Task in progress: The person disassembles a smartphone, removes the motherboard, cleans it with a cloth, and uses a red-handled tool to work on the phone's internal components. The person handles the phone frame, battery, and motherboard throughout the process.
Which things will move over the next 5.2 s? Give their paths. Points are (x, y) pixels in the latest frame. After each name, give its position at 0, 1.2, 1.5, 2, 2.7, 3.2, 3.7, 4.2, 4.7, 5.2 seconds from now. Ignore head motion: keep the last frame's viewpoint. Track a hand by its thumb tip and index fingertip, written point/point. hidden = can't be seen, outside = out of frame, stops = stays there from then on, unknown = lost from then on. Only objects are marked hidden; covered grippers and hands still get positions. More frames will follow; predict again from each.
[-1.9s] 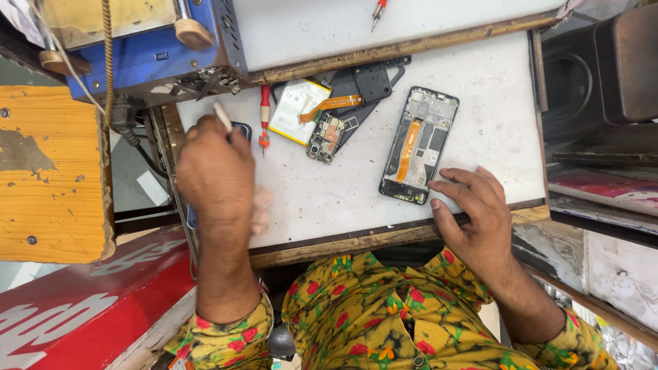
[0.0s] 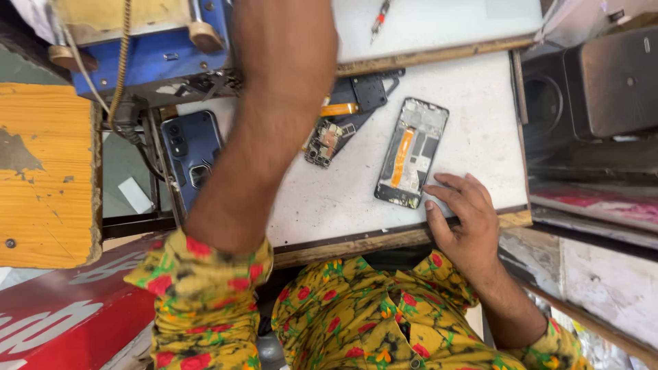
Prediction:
red screwdriver with white cap: hidden hidden (177, 126) (173, 124) (178, 135) hidden hidden hidden (219, 129) (295, 202)
left hand: (300, 24)/outside (219, 104)/(204, 104) (193, 94)/(185, 105) (198, 93)/(178, 107) (190, 94)/(180, 90) (202, 92)/(193, 86) (230, 81)/(210, 70) (226, 82)/(215, 67) (240, 94)/(234, 92) (308, 201)/(309, 182)
right hand: (430, 203)/(428, 188) (429, 202)/(426, 190) (430, 203)/(428, 190) (429, 204)/(427, 191) (427, 203)/(424, 191) (428, 203)/(424, 192) (430, 203)/(426, 192) (429, 203)/(426, 192) (429, 204)/(427, 192) (407, 224)/(406, 202)

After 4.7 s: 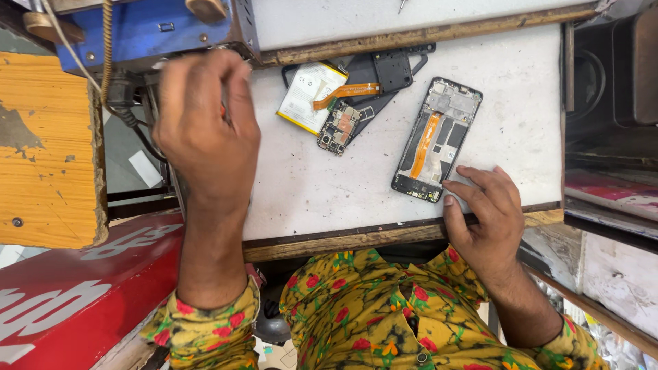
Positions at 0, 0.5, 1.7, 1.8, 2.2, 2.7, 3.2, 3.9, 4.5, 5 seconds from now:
red screwdriver with white cap: (223, 111) (307, 189) (286, 195) (288, 190) (288, 167) (311, 173) (383, 174) (414, 198) (422, 194) (425, 194)
left hand: (246, 72)/(238, 70) (319, 189)/(321, 170) (312, 198)/(279, 167) (311, 194)/(253, 156) (306, 172)/(251, 143) (335, 183)/(274, 146) (393, 184)/(371, 149) (421, 206)/(435, 198) (414, 214)/(445, 207) (423, 212)/(455, 209)
right hand: (450, 197)/(449, 184) (424, 217)/(425, 194) (401, 238)/(410, 199) (396, 242)/(407, 200) (393, 239)/(405, 197) (397, 234)/(405, 197) (392, 236)/(402, 198) (392, 239)/(404, 206) (394, 238)/(407, 205) (394, 237)/(409, 202)

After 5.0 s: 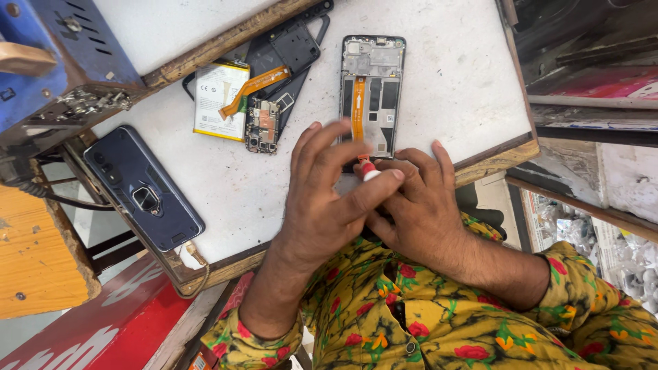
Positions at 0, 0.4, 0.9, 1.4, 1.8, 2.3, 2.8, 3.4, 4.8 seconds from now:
red screwdriver with white cap: (367, 169) (378, 172) (371, 162) (371, 159) (384, 170) (388, 173) (324, 173) (195, 214) (74, 145)
left hand: (374, 186)/(398, 177) (377, 184)/(400, 170) (371, 178)/(390, 165) (381, 179)/(400, 160) (388, 186)/(411, 168) (381, 185)/(410, 171) (324, 180)/(290, 160) (211, 213)/(190, 201) (85, 114)/(50, 111)
right hand: (368, 212)/(370, 173) (370, 213)/(373, 175) (368, 213)/(370, 174) (377, 212)/(374, 173) (385, 214)/(378, 173) (381, 212)/(376, 172) (386, 204)/(379, 168) (511, 297)/(517, 291) (482, 104)/(479, 109)

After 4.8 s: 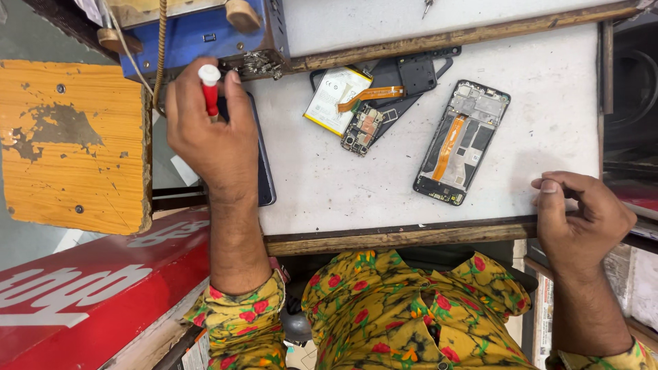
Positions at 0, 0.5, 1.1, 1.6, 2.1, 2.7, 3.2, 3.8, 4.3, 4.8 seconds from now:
red screwdriver with white cap: (211, 98) (211, 104) (215, 101) (246, 101) (241, 105) (248, 92) (258, 96) (252, 108) (246, 113) (361, 183)
left hand: (229, 77)/(209, 66) (227, 78)/(211, 68) (231, 76)/(222, 72) (253, 75)/(240, 67) (239, 91)/(239, 76) (233, 79)/(232, 74) (240, 80)/(233, 69) (244, 71)/(235, 64) (255, 88)/(246, 90) (358, 194)/(360, 170)

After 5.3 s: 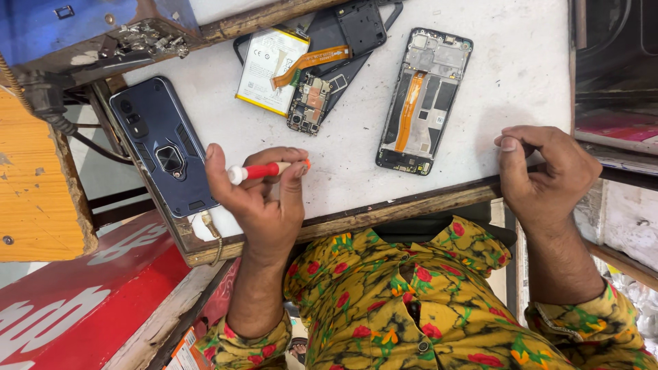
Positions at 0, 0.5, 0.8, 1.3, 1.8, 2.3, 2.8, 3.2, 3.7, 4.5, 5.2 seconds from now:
red screwdriver with white cap: (269, 170) (279, 165) (336, 171) (374, 144) (389, 152) (426, 172) (425, 164) (435, 171) (428, 166) (421, 163) hidden
left hand: (298, 164)/(229, 150) (304, 163)/(239, 143) (364, 174)/(303, 143) (407, 149)/(356, 109) (422, 158)/(389, 134) (420, 185)/(454, 180) (417, 179)/(460, 169) (428, 187)/(472, 174) (421, 185)/(464, 172) (414, 174)/(468, 168) (421, 177)/(465, 167)
right hand: (512, 131)/(511, 136) (509, 131)/(509, 137) (505, 138)/(504, 142) (497, 141)/(499, 141) (498, 140)/(498, 143) (495, 139)/(497, 143) (491, 141)/(493, 138) (491, 139)/(493, 137) (481, 142)/(482, 139) (444, 172)/(428, 154) (445, 173)/(448, 140)

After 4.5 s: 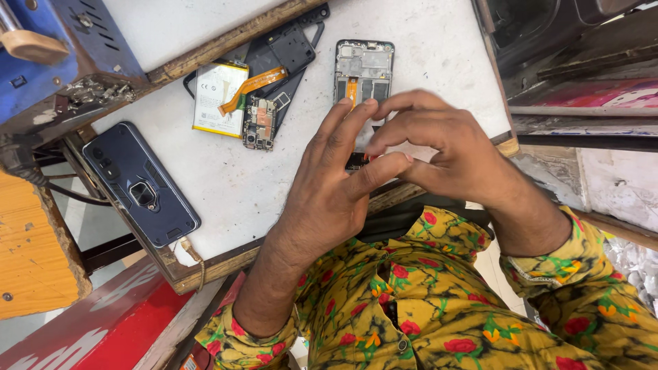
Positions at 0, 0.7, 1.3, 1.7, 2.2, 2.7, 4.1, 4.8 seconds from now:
phone frame with orange flex cable: (362, 95) (362, 93) (362, 93) (362, 100) (363, 98) (364, 106) (437, 249) (385, 158)
red screwdriver with white cap: (368, 157) hidden hidden hidden (378, 162) (308, 154) (330, 245) (319, 209)
left hand: (366, 169)/(405, 153) (374, 171)/(402, 154) (381, 180)/(406, 156) (380, 183)/(405, 158) (381, 184)/(405, 165) (319, 168)/(304, 128) (353, 217)/(361, 188) (349, 183)/(350, 172)
right hand: (394, 162)/(372, 148) (393, 163)/(381, 132) (389, 167)/(382, 124) (397, 161)/(393, 136) (393, 169)/(385, 119) (393, 180)/(395, 145) (415, 211)/(407, 188) (411, 195)/(400, 180)

